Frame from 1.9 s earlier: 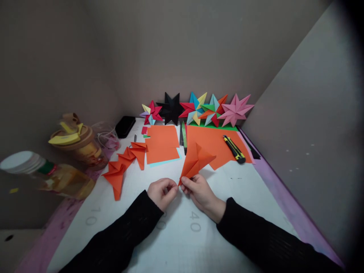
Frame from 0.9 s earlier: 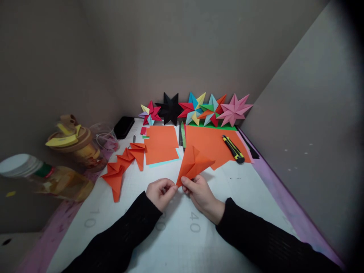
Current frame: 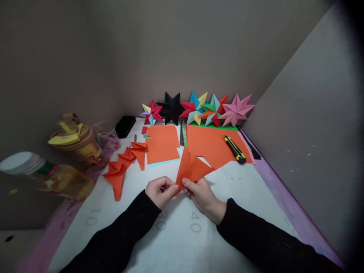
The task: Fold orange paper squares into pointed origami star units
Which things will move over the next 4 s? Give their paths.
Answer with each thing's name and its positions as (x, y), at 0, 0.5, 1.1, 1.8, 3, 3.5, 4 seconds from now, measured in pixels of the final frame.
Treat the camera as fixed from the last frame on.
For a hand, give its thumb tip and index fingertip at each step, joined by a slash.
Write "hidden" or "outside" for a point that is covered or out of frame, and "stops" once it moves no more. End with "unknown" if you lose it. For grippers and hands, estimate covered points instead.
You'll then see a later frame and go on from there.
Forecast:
folded orange origami star unit: (191, 169) (189, 172) (186, 174) (177, 169) (168, 168) (154, 166) (151, 162)
left hand: (179, 186)/(175, 192) (176, 183)/(173, 187) (174, 181)/(172, 187) (176, 185)/(169, 193) (179, 183)/(177, 185) (166, 173)/(166, 172) (164, 170)/(165, 171)
right hand: (183, 179)/(186, 185) (181, 182)/(183, 185) (177, 189)/(175, 183) (180, 182)/(181, 185) (176, 187)/(180, 192) (177, 185)/(179, 185) (179, 182)/(182, 186)

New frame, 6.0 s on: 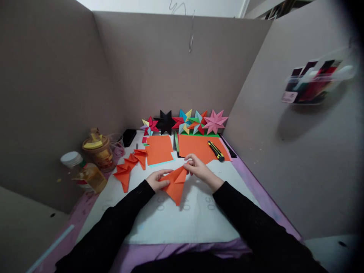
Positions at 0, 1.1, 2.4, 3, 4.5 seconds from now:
folded orange origami star unit: (176, 183) (178, 172) (177, 167) (171, 169) (172, 173)
left hand: (173, 182)/(174, 171) (168, 178)/(171, 175) (171, 174)/(163, 167) (173, 175)/(169, 171) (175, 177)/(170, 175)
right hand: (184, 166)/(183, 162) (184, 175)/(181, 174) (185, 170)/(189, 169) (180, 174)/(180, 176) (179, 174)/(182, 179)

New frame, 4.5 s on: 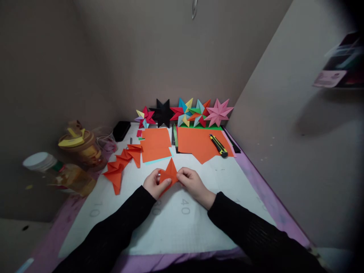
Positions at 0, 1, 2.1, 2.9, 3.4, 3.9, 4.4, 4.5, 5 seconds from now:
folded orange origami star unit: (169, 174) (167, 179) (167, 178) (174, 172) (180, 167) (182, 166) (181, 165) (178, 169) (183, 164)
left hand: (173, 179)/(167, 175) (164, 172)/(160, 174) (171, 178)/(163, 171) (175, 183)/(169, 173) (170, 180)/(165, 175) (168, 176)/(158, 176) (173, 183)/(165, 167) (173, 184)/(166, 166) (171, 179)/(164, 170)
right hand: (177, 175)/(180, 180) (176, 178)/(180, 183) (174, 178)/(179, 183) (173, 181)/(171, 180) (180, 171)/(184, 176) (181, 172)/(183, 175) (181, 171)/(182, 172) (177, 176)/(177, 175) (183, 169)/(182, 169)

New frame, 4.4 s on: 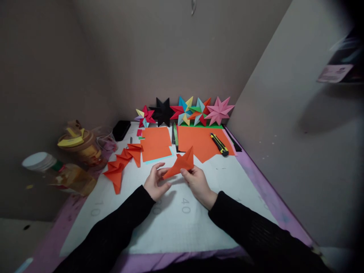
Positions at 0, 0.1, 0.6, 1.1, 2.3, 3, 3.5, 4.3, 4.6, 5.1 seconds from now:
folded orange origami star unit: (181, 164) (178, 168) (183, 163) (179, 165) (184, 160) (180, 169) (180, 169) (169, 169) (175, 169) (175, 167)
left hand: (173, 182)/(165, 166) (174, 183)/(166, 165) (171, 178)/(164, 169) (173, 181)/(171, 179) (170, 177)/(169, 187) (175, 181)/(172, 189) (166, 172)/(168, 176) (162, 169)/(160, 163) (161, 170)/(161, 164) (159, 168)/(160, 172)
right hand: (182, 169)/(182, 170) (178, 174)/(177, 173) (184, 168)/(183, 168) (179, 172)/(180, 173) (193, 159)/(196, 166) (180, 170)/(181, 173) (185, 166)/(185, 169) (183, 173)/(180, 161) (184, 168)/(182, 161) (185, 167)/(183, 161)

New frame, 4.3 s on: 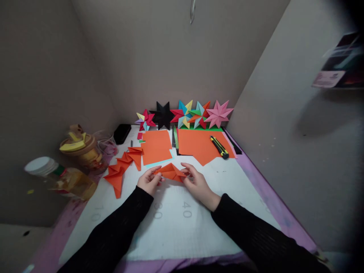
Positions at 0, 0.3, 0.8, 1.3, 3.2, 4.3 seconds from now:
folded orange origami star unit: (170, 173) (176, 172) (176, 171) (176, 170) (166, 174) (170, 180)
left hand: (163, 173)/(161, 167) (162, 174)/(161, 168) (160, 172)/(161, 176) (162, 173)/(161, 173) (169, 177)/(168, 178) (166, 176)/(162, 172)
right hand: (183, 177)/(181, 165) (185, 172)/(183, 165) (185, 171)/(184, 165) (189, 168)/(185, 165) (174, 182)/(168, 184) (173, 183)/(172, 189)

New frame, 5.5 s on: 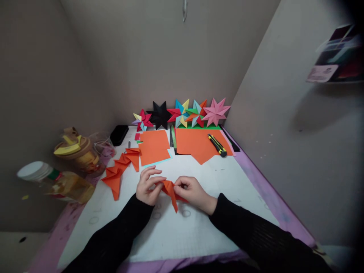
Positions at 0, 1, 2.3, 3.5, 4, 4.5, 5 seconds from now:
folded orange origami star unit: (169, 190) (173, 189) (174, 190) (176, 173) (176, 173) (176, 178) (176, 179)
left hand: (160, 181)/(165, 179) (166, 182)/(168, 180) (170, 185)/(172, 183) (170, 185)/(172, 178) (172, 186)/(173, 181) stops
right hand: (175, 187)/(175, 191) (176, 182)/(176, 185) (179, 182)/(176, 185) (180, 180)/(177, 181) (180, 179)/(178, 183) (178, 183)/(176, 187) (178, 181)/(176, 185)

